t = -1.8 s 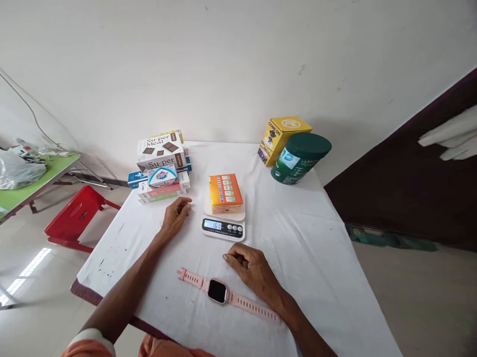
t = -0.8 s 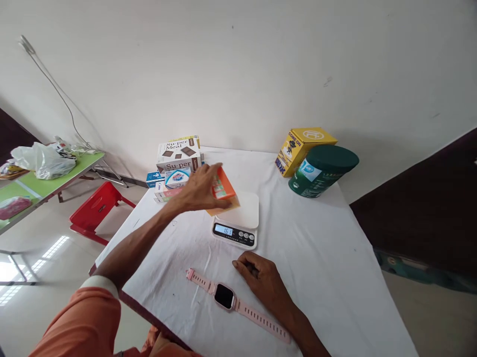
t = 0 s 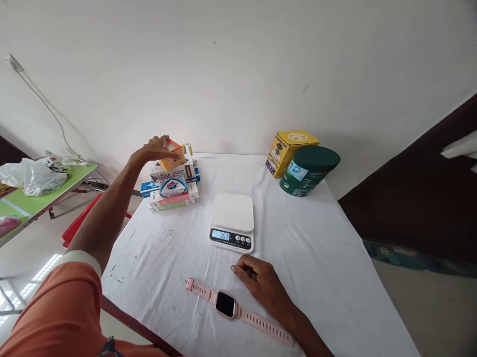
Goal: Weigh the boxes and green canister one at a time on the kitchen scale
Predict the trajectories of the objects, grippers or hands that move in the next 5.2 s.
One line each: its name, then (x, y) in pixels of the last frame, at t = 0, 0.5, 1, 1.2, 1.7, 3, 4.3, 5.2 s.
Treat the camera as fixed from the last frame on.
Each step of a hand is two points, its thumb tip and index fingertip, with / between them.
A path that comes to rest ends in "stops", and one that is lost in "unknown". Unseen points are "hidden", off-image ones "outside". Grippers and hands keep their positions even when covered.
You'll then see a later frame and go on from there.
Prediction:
green canister: (309, 171) (309, 171) (315, 168) (318, 167) (246, 177) (233, 191) (235, 193) (153, 212)
left hand: (179, 160)/(170, 147) (311, 158)/(291, 135) (331, 171)/(309, 146) (338, 170)/(318, 135) (262, 191)/(248, 141) (184, 202)/(187, 203) (247, 205)/(222, 177) (168, 216)/(146, 203)

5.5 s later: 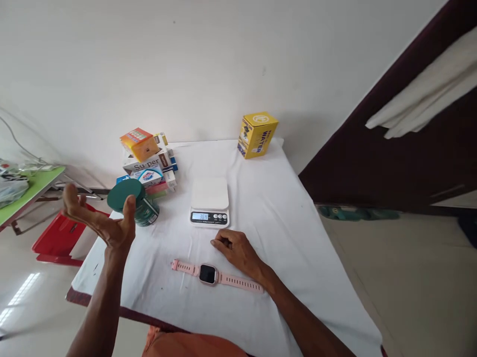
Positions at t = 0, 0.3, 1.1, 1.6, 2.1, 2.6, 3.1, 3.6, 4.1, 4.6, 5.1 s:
tall yellow box: (257, 135) (257, 135) (272, 126) (213, 161) (209, 174) (209, 173) (209, 173) (209, 173) (202, 162) (189, 133) (186, 141)
left hand: (139, 196)/(77, 179) (274, 129)/(252, 96) (277, 131)/(265, 106) (212, 171)/(207, 136) (208, 183)/(205, 150) (177, 199)/(170, 180) (175, 205)/(176, 198) (213, 188)/(186, 140) (206, 161)/(186, 135) (194, 129)/(179, 114) (191, 135)/(178, 127)

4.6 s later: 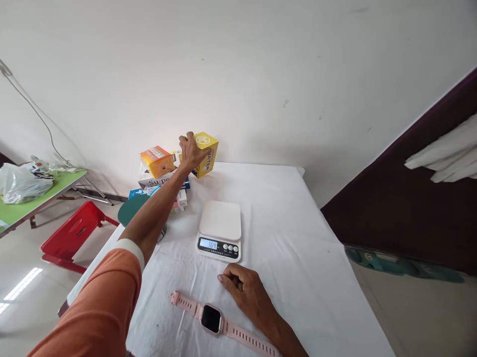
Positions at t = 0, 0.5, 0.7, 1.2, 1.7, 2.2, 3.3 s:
small orange box: (157, 162) (157, 162) (157, 162) (157, 162) (157, 162) (156, 162) (223, 228)
tall yellow box: (204, 154) (201, 160) (202, 158) (191, 163) stops
left hand: (210, 150)/(197, 136) (206, 155)/(194, 147) (211, 157)/(198, 143) (186, 220)/(189, 220) (186, 222)/(188, 224) (186, 222)/(189, 222) (191, 223)/(192, 221)
right hand: (219, 273)/(228, 287) (220, 272)/(228, 287) (219, 273)/(227, 288) (208, 285)/(219, 296) (138, 166)/(155, 145) (149, 167)/(165, 153) (218, 233)/(215, 198)

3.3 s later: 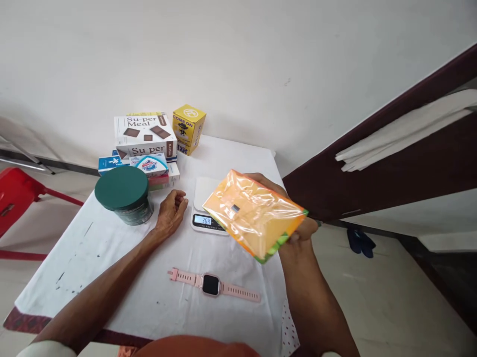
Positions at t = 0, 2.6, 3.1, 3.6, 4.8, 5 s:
small orange box: (255, 214) (218, 191) (218, 191) (218, 191) (260, 155) (259, 155)

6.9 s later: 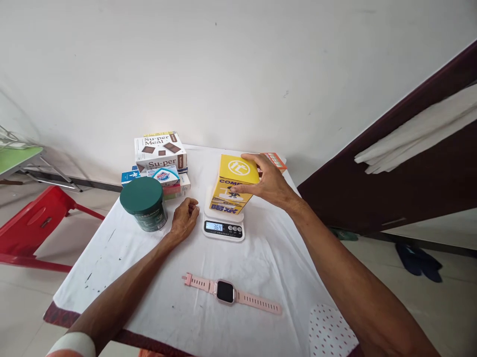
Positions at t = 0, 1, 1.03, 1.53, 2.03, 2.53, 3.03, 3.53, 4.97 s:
green canister: (145, 203) (145, 203) (145, 203) (145, 203) (145, 203) (145, 203) (145, 203) (145, 203) (157, 185)
tall yellow box: (234, 184) (237, 183) (237, 183) (237, 183) (237, 183) (237, 183) (234, 182) (258, 149) (258, 151)
right hand: (228, 190)/(237, 159) (261, 211)/(257, 222) (261, 212)/(257, 222) (275, 224)/(269, 234) (295, 238)/(291, 249) (266, 177)/(282, 162) (237, 188)/(246, 161) (250, 147)/(275, 139) (144, 189)/(159, 154)

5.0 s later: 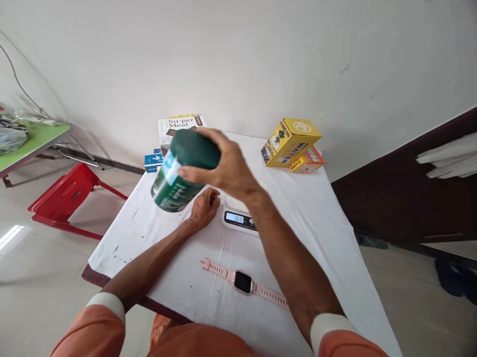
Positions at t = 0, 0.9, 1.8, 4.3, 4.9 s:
green canister: (183, 171) (260, 178) (261, 176) (338, 170) (326, 169)
right hand: (175, 174)/(189, 136) (248, 179)/(271, 148) (304, 196)/(290, 204) (309, 202)/(312, 213) (302, 202)/(296, 209)

